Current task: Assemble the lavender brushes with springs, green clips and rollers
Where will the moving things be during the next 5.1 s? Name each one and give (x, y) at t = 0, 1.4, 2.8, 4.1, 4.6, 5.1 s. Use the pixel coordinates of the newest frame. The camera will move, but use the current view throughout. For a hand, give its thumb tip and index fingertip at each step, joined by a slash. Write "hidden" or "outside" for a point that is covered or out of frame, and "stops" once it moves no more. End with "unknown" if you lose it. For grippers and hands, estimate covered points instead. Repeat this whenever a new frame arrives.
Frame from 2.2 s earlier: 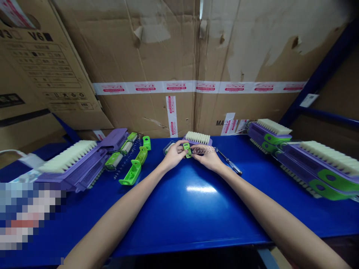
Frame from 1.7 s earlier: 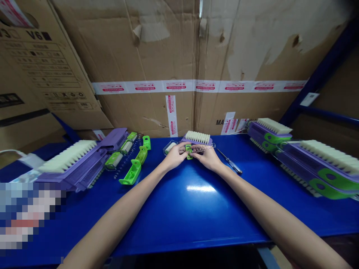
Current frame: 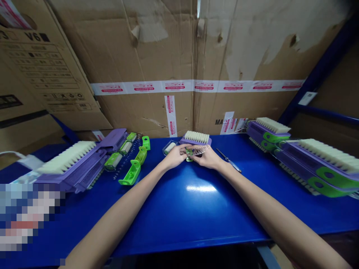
small green slider clip: (189, 154) (189, 155) hidden (172, 144) (175, 147) (177, 149)
metal coil spring: (198, 150) (192, 147) hidden (179, 142) (179, 145) hidden
right hand: (190, 156)/(186, 153) (189, 157)/(189, 150) (195, 146)/(198, 132) (204, 148)/(203, 128) (202, 150)/(201, 129) (202, 151)/(199, 131)

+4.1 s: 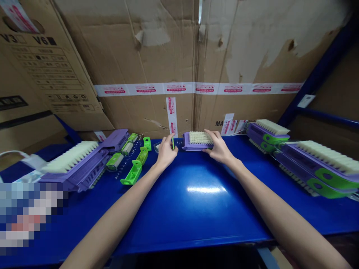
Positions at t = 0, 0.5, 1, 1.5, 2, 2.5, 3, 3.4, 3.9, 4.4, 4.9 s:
small green slider clip: (173, 144) (176, 148) (178, 149) (176, 147) (176, 148) (177, 143) hidden hidden hidden hidden hidden
white roller in green holder: hidden hidden hidden hidden hidden hidden hidden (167, 145) (160, 140) (165, 141) (176, 140)
left hand: (175, 147)/(176, 133) (180, 142)/(179, 135) (180, 145)/(177, 142) (179, 144)/(174, 140) (179, 145)/(175, 141) (178, 142)/(177, 141) (175, 141)/(176, 140) (169, 144)/(167, 139) (169, 138)/(165, 139) (171, 141)/(167, 137) (178, 143)/(177, 134)
right hand: (205, 149)/(204, 129) (203, 151)/(202, 131) (202, 152)/(200, 132) (199, 154)/(196, 135) (199, 154)/(196, 136) (198, 153)/(197, 135) (198, 152)/(199, 134) (200, 152)/(202, 133) (200, 151)/(201, 132) (201, 153)/(198, 135) (203, 156)/(200, 132)

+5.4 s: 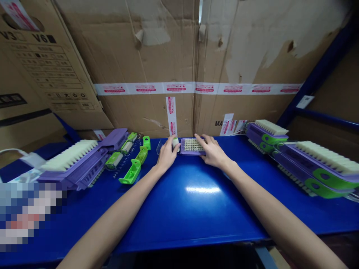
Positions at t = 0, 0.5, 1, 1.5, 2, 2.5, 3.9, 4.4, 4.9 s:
white roller in green holder: (176, 142) (172, 140) (173, 140) (175, 142) (176, 142) (177, 145) (178, 142) (183, 139) (182, 141)
clear plastic cap: (160, 147) hidden hidden hidden hidden hidden hidden hidden (168, 144)
left hand: (179, 144)/(178, 137) (175, 142)/(171, 133) (177, 141)/(171, 132) (178, 143)/(174, 134) (179, 143)/(175, 133) (184, 156)/(179, 138) (186, 153)/(179, 132) (168, 138)/(167, 132) (168, 144)/(164, 134)
right hand: (202, 154)/(195, 134) (200, 154)/(194, 134) (200, 154)/(196, 132) (201, 152)/(197, 130) (201, 152)/(198, 129) (202, 154)/(200, 129) (200, 151)/(198, 131) (205, 149)/(203, 128) (204, 150)/(203, 128)

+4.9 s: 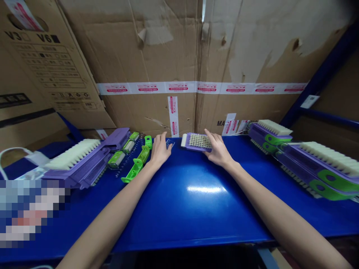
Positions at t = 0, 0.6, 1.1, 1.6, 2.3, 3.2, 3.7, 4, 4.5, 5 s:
lavender brush with green end: (199, 142) (198, 144) (195, 146) (195, 147) (193, 149) (192, 148) (207, 132) (206, 133) (184, 120) (122, 116)
white roller in green holder: (184, 140) (182, 141) (178, 144) (178, 144) (177, 147) (177, 146) (192, 123) (191, 124) (178, 97) (127, 102)
clear plastic cap: (170, 143) (173, 144) (175, 144) (176, 146) (176, 147) (175, 147) (189, 125) (189, 125) (178, 94) (131, 104)
lavender brush body: (117, 138) (117, 138) (117, 138) (117, 138) (117, 138) (117, 130) (166, 136) (183, 145) stops
left hand: (170, 143)/(166, 133) (172, 144)/(169, 139) (181, 142)/(178, 139) (183, 144)/(179, 140) (146, 128)/(139, 125) (130, 129)/(114, 124) (174, 135)/(162, 126) (194, 144)/(184, 136) (186, 117)/(183, 114) (135, 115)/(116, 110)
right hand: (206, 150)/(205, 128) (203, 152)/(203, 129) (202, 154)/(198, 132) (201, 154)/(195, 134) (195, 157)/(198, 134) (196, 155)/(198, 133) (205, 138)/(218, 122) (205, 137)/(217, 124) (196, 141)/(200, 126) (190, 152)/(189, 137)

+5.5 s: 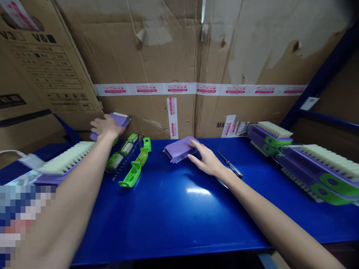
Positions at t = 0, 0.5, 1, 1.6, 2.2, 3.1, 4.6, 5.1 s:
lavender brush with green end: (112, 126) (116, 133) (116, 136) (115, 139) (114, 139) (112, 141) stops
lavender brush body: (181, 149) (181, 149) (180, 150) (181, 150) (181, 150) (182, 150) (187, 145) (186, 144)
left hand: (126, 128)/(106, 118) (130, 134)/(112, 127) unknown
right hand: (189, 157)/(188, 140) (188, 157)/(187, 141) (188, 157)/(188, 141) (188, 157)/(187, 141) (188, 157)/(187, 141) (188, 158)/(187, 141) (197, 151)/(198, 138) (195, 150)/(198, 137)

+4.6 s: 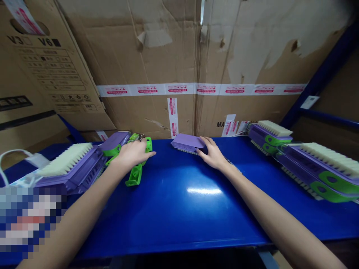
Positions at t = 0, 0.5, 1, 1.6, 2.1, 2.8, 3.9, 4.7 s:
green U-shaped end clip: (135, 176) (138, 170) (191, 141) (210, 143) (202, 144) (197, 143) (198, 148) (197, 144)
left hand: (156, 152)/(146, 145) (147, 169)/(147, 153) (194, 136)/(191, 130) (189, 151)/(184, 139) (197, 150)/(190, 133) (190, 152)/(190, 137) (194, 151)/(189, 135) (176, 140)/(177, 133)
right hand: (197, 150)/(198, 137) (196, 149)/(198, 136) (193, 145)/(195, 131) (211, 140)/(208, 134) (203, 143)/(205, 138) (198, 149)/(200, 136) (198, 144)/(199, 138) (198, 149)/(195, 140)

